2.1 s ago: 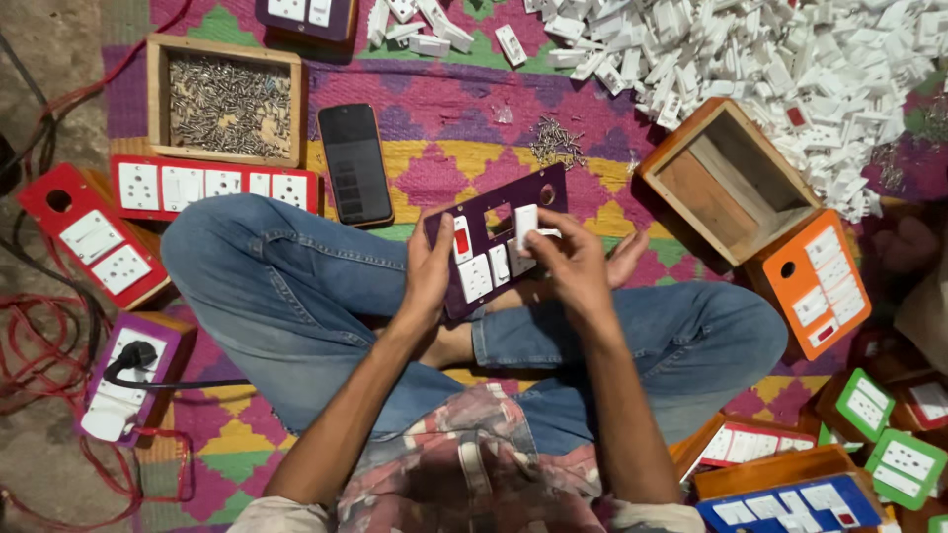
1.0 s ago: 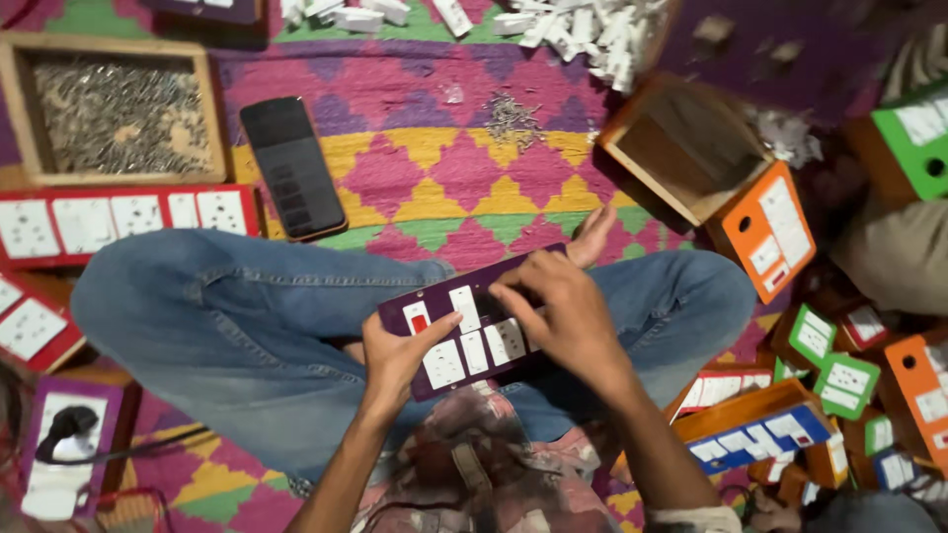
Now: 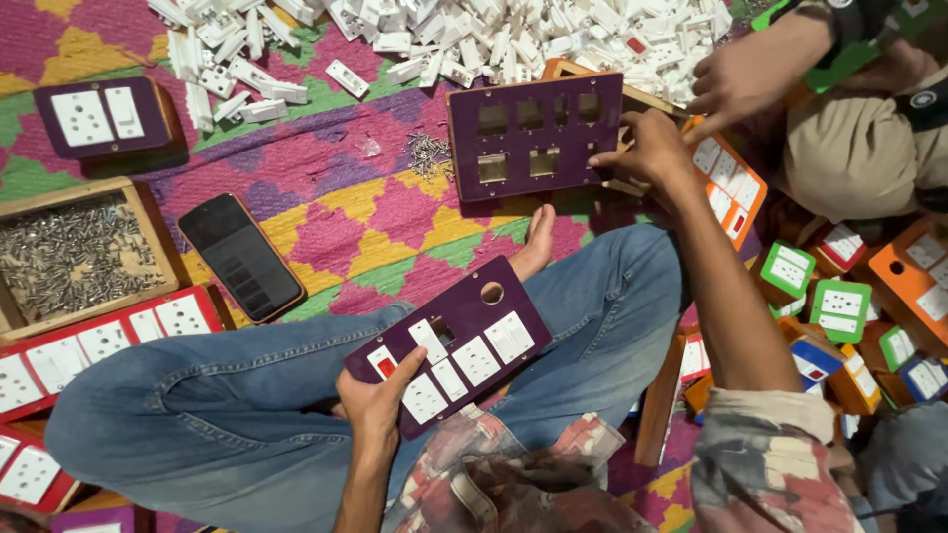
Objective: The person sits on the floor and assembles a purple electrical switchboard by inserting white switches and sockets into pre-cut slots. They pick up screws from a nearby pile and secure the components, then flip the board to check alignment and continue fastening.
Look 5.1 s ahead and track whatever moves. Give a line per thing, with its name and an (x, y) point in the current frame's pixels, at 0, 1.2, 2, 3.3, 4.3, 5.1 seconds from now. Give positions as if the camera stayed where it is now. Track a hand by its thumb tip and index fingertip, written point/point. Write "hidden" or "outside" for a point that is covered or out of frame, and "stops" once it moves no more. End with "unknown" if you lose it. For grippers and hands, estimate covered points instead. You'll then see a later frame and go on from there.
white switch module: (428, 341) (423, 340) (408, 339) (429, 324) (422, 338) (421, 341)
wooden box with empty purple faceplate: (536, 136) (521, 134) (53, 103) outside stops
left hand: (422, 353)/(399, 338) (415, 353)/(397, 342) (397, 352)/(383, 346) (416, 339)/(405, 339) (415, 349)/(403, 340) (420, 353)/(404, 339)
right hand: (590, 162)/(609, 133) (594, 136)/(604, 80) (352, 84)/(373, 88) outside (430, 180)/(433, 171) (425, 176)/(432, 167)

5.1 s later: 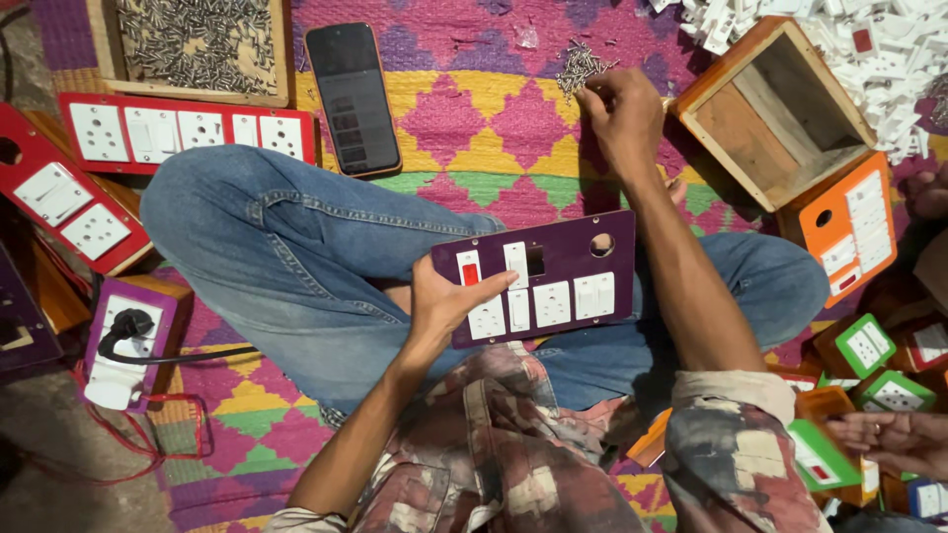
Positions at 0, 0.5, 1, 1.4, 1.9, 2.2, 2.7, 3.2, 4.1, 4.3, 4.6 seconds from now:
purple switchboard panel with white sockets: (533, 278) (533, 280) (530, 280) (526, 280) (527, 281) (527, 281) (530, 286) (533, 265) (531, 205) (409, 115) (427, 129)
white switch module: (515, 265) (511, 265) (511, 263) (508, 264) (513, 265) (513, 265) (516, 268) (510, 243) (472, 171) (462, 152) (474, 160)
small metal screw: hidden (574, 111) (617, 91) (511, 259) (510, 256) (508, 255) hidden hidden hidden hidden hidden
left hand: (511, 276)/(497, 255) (508, 273)/(489, 254) (505, 273)/(488, 255) (504, 275)/(490, 255) (506, 271)/(482, 252) (507, 272)/(485, 255) (512, 275)/(491, 262) (513, 320)/(452, 229) (502, 321)/(483, 187) (412, 258)/(456, 156) (392, 228)/(476, 148)
right hand: (581, 93)/(592, 87) (587, 91)/(593, 85) (627, 106)/(623, 92) (525, 263)/(521, 246) (518, 263)/(526, 249) (516, 257)/(523, 245) (514, 256)/(530, 226) (532, 206)/(528, 194) (658, 74)/(655, 68) (560, 111)/(566, 103) (551, 109)/(562, 107)

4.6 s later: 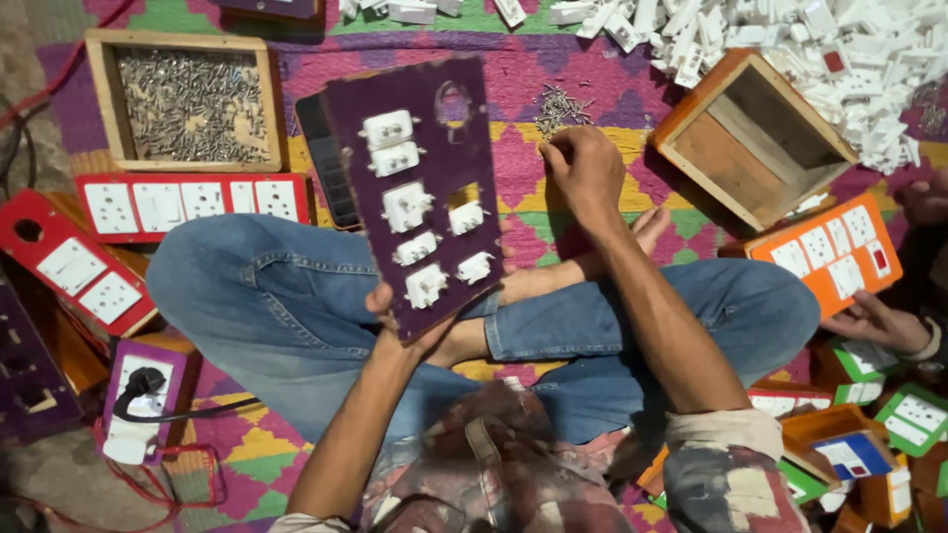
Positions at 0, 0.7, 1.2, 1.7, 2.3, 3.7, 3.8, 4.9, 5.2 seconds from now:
purple switchboard panel with white sockets: (419, 192) (455, 188) (466, 188) (460, 185) (473, 197) (487, 188) (472, 173) (492, 209) (594, 215)
white switch module: (465, 218) (488, 216) (495, 219) (490, 218) (490, 224) (502, 216) (501, 202) (528, 238) (524, 249)
tiny metal nut: (544, 142) (525, 219) (511, 217) (506, 216) (511, 218) (522, 221) (528, 213) hidden hidden
left hand: (388, 292)/(469, 201) (411, 267)/(478, 208) (417, 268)/(475, 216) (404, 261)/(466, 218) (438, 281)/(490, 231) (471, 276)/(483, 238) (442, 269)/(472, 233) (440, 286)/(502, 222) (556, 312)/(482, 236)
right hand: (546, 148)/(558, 145) (536, 225)/(540, 219) (514, 225)/(517, 211) (511, 222)/(520, 213) (513, 223)/(516, 219) (517, 237)/(542, 197) (521, 236)/(530, 216) (534, 258)/(552, 240) (601, 298)/(608, 233)

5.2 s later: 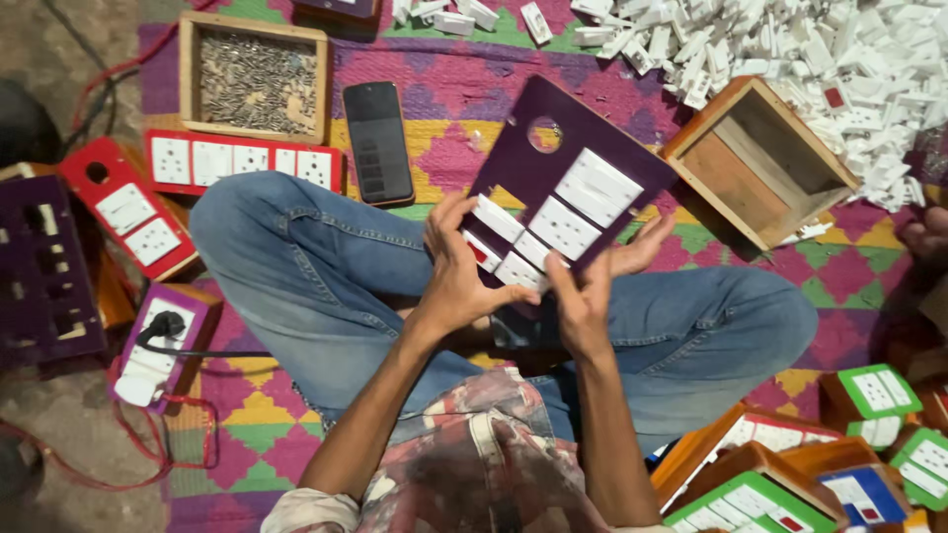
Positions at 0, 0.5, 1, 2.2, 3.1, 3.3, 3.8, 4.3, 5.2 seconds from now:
purple switchboard panel with white sockets: (560, 190) (472, 201) (465, 185) (462, 189) (481, 199) (473, 196) (480, 191) (504, 196) (498, 100)
white switch module: (498, 219) (453, 221) (447, 203) (441, 210) (466, 221) (458, 220) (467, 215) (487, 226) (485, 115)
small metal screw: hidden hidden hidden (576, 131) (585, 131) (528, 212) (488, 225) (500, 226) hidden
left hand: (527, 287)/(460, 202) (470, 240)/(470, 225) (467, 232)/(463, 211) (466, 230)/(462, 208) (479, 228)/(474, 206) (474, 229)/(469, 207) (478, 224)/(475, 200) (489, 228)/(489, 205) (491, 99)/(429, 28)
right hand: (564, 263)/(576, 212) (565, 195)/(566, 182) (576, 126)/(587, 121) (574, 135)/(583, 130) (589, 140)/(590, 126) (541, 209)/(541, 203) (497, 226)/(501, 216) (499, 222)/(571, 172) (504, 114)/(540, 52)

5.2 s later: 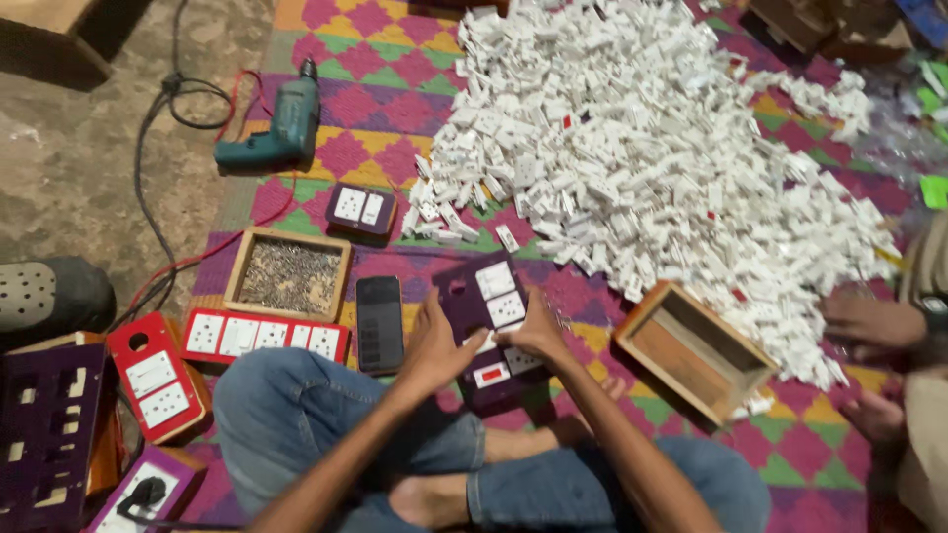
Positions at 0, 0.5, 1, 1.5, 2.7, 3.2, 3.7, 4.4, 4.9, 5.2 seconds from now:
purple switchboard panel with white sockets: (489, 329) (451, 317) stops
white switch module: (477, 342) (440, 330) stops
wooden box with blue faceplate: hidden hidden hidden (544, 18) (797, 322) (807, 170) stops
wooden box with red-brown faceplate: hidden hidden hidden outside outside outside outside outside outside (542, 79)
left hand: (484, 328)/(438, 281) (409, 158)/(401, 112) (439, 194)/(419, 126) (427, 212)/(409, 155) outside outside/(407, 10) (494, 309)/(497, 295) (491, 435)/(487, 408) (498, 448)/(494, 422) (497, 447)/(494, 422)
right hand: (497, 337)/(523, 291) (510, 145)/(521, 118) unknown

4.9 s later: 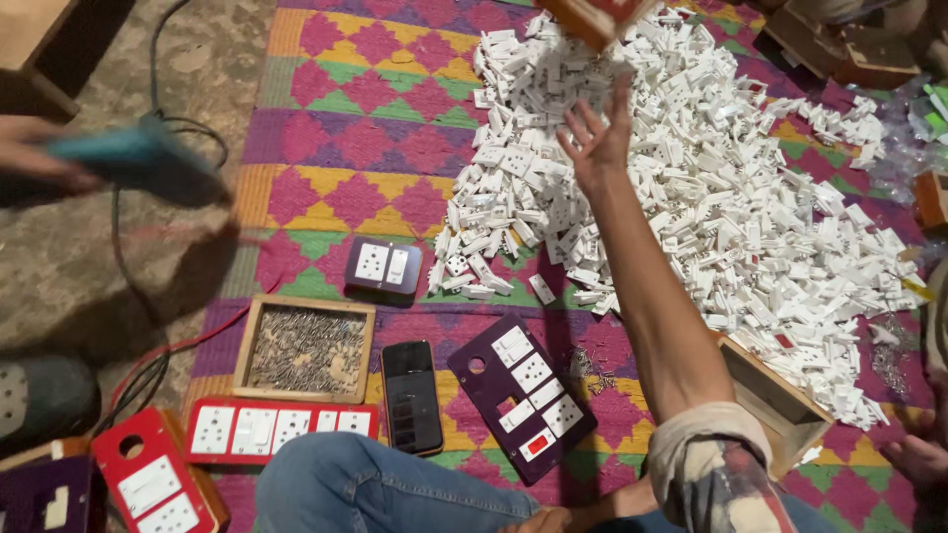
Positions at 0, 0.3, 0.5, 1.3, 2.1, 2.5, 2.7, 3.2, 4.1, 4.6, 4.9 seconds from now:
purple switchboard panel with white sockets: (521, 397) (521, 397) (521, 397) (521, 397) (521, 397) (521, 397) (521, 397) (521, 397) (564, 452) (558, 458) (544, 453)
white switch module: (515, 415) (515, 415) (515, 415) (515, 415) (515, 415) (515, 415) (515, 415) (515, 415) (592, 454) (597, 467) (587, 467)
wooden box with red-brown faceplate: (595, 18) (591, 96) (591, 95) (609, 113) (592, 118) (537, 169) (481, 227) (469, 305) (469, 305) (469, 305) hidden
left hand: (580, 532)/(567, 497) (581, 532)/(568, 497) (580, 531)/(567, 498) outside/(575, 510) outside/(567, 514) outside/(570, 513) outside/(573, 504) (576, 517)/(562, 490) (541, 510)/(538, 458) (560, 529)/(553, 471) (560, 530)/(551, 472)
right hand: (621, 85)/(610, 104) (593, 126)/(581, 144) (602, 130)/(579, 150) (613, 140)/(623, 149) (596, 158)/(611, 159) (561, 201)/(579, 208) (513, 245)/(536, 240) (550, 383)/(560, 355) outside (605, 505)/(614, 455) (591, 510)/(613, 469)

